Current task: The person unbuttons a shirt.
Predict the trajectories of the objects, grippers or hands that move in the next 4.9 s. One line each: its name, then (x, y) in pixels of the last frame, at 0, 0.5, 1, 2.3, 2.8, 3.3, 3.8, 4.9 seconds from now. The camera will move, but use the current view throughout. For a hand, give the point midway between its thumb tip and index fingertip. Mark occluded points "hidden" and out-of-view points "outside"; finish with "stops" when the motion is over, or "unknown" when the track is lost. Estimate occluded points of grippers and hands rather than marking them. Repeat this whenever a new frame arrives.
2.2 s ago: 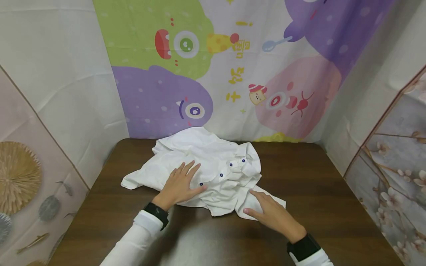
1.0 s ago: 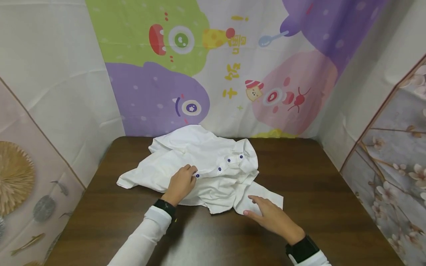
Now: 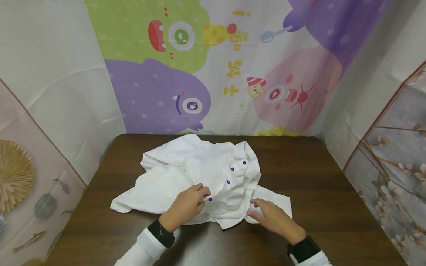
white shirt with blue buttons: (201, 181) (200, 185) (200, 186) (201, 186) (200, 188) (199, 194) (199, 196) (205, 193)
left hand: (204, 196) (204, 213) (205, 218) (205, 219) (203, 220) (186, 200) (203, 169) (195, 145)
right hand: (245, 204) (246, 199) (257, 175) (251, 167) (234, 172) (215, 200) (215, 214) (235, 183)

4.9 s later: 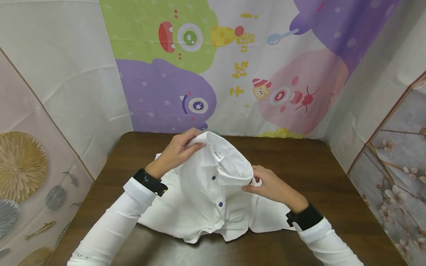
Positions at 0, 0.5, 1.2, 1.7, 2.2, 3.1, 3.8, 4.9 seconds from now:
white shirt with blue buttons: (210, 191) (211, 188) (209, 184) (212, 186) (215, 193) (221, 193) (220, 187) (211, 185)
left hand: (201, 143) (195, 134) (185, 130) (185, 134) (195, 141) (187, 168) (168, 135) (182, 136)
right hand: (240, 182) (244, 165) (256, 171) (281, 167) (264, 170) (261, 153) (262, 138) (248, 138)

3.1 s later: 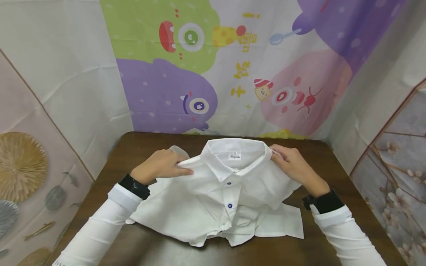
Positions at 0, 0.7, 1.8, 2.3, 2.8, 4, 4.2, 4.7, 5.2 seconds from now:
white shirt with blue buttons: (221, 194) (220, 188) (212, 186) (212, 186) (212, 186) (211, 186) (212, 186) (219, 186) (220, 187)
left hand: (187, 170) (168, 135) (182, 136) (163, 149) (160, 168) (166, 159) (155, 156) (161, 170) (162, 182)
right hand: (262, 154) (264, 140) (249, 139) (273, 146) (276, 175) (259, 190) (265, 186) (278, 172) (277, 189)

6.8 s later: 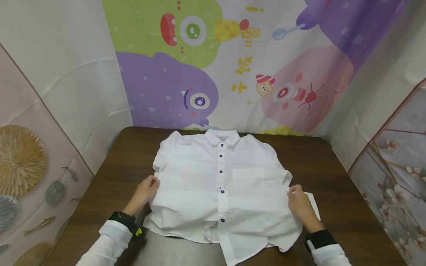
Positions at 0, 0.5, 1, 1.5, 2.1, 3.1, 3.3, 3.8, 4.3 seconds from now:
left hand: (159, 180) (158, 201) (162, 193) (159, 198) (191, 193) (189, 189) (188, 191) (200, 201) (212, 216)
right hand: (285, 189) (282, 213) (284, 213) (289, 215) (241, 202) (239, 197) (241, 196) (232, 200) (220, 221)

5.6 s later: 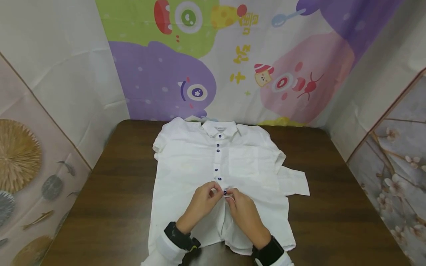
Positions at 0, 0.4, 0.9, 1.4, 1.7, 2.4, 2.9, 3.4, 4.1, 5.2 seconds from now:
left hand: (219, 189) (224, 180) (225, 176) (224, 177) (224, 177) (224, 177) (215, 184) (205, 207) (205, 215) (209, 222)
right hand: (224, 192) (228, 180) (227, 173) (226, 172) (226, 172) (230, 171) (234, 182) (240, 211) (223, 203) (219, 200)

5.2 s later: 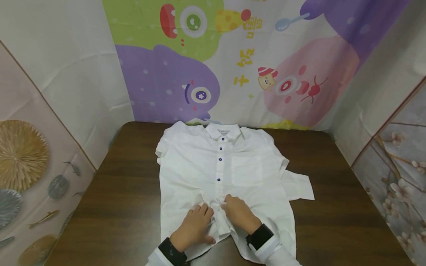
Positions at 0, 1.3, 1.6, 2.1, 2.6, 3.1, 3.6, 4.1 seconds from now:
left hand: (212, 224) (220, 177) (226, 169) (225, 173) (225, 175) (225, 175) (224, 174) (220, 185)
right hand: (222, 202) (228, 172) (227, 171) (228, 172) (226, 173) (226, 172) (227, 172) (229, 184)

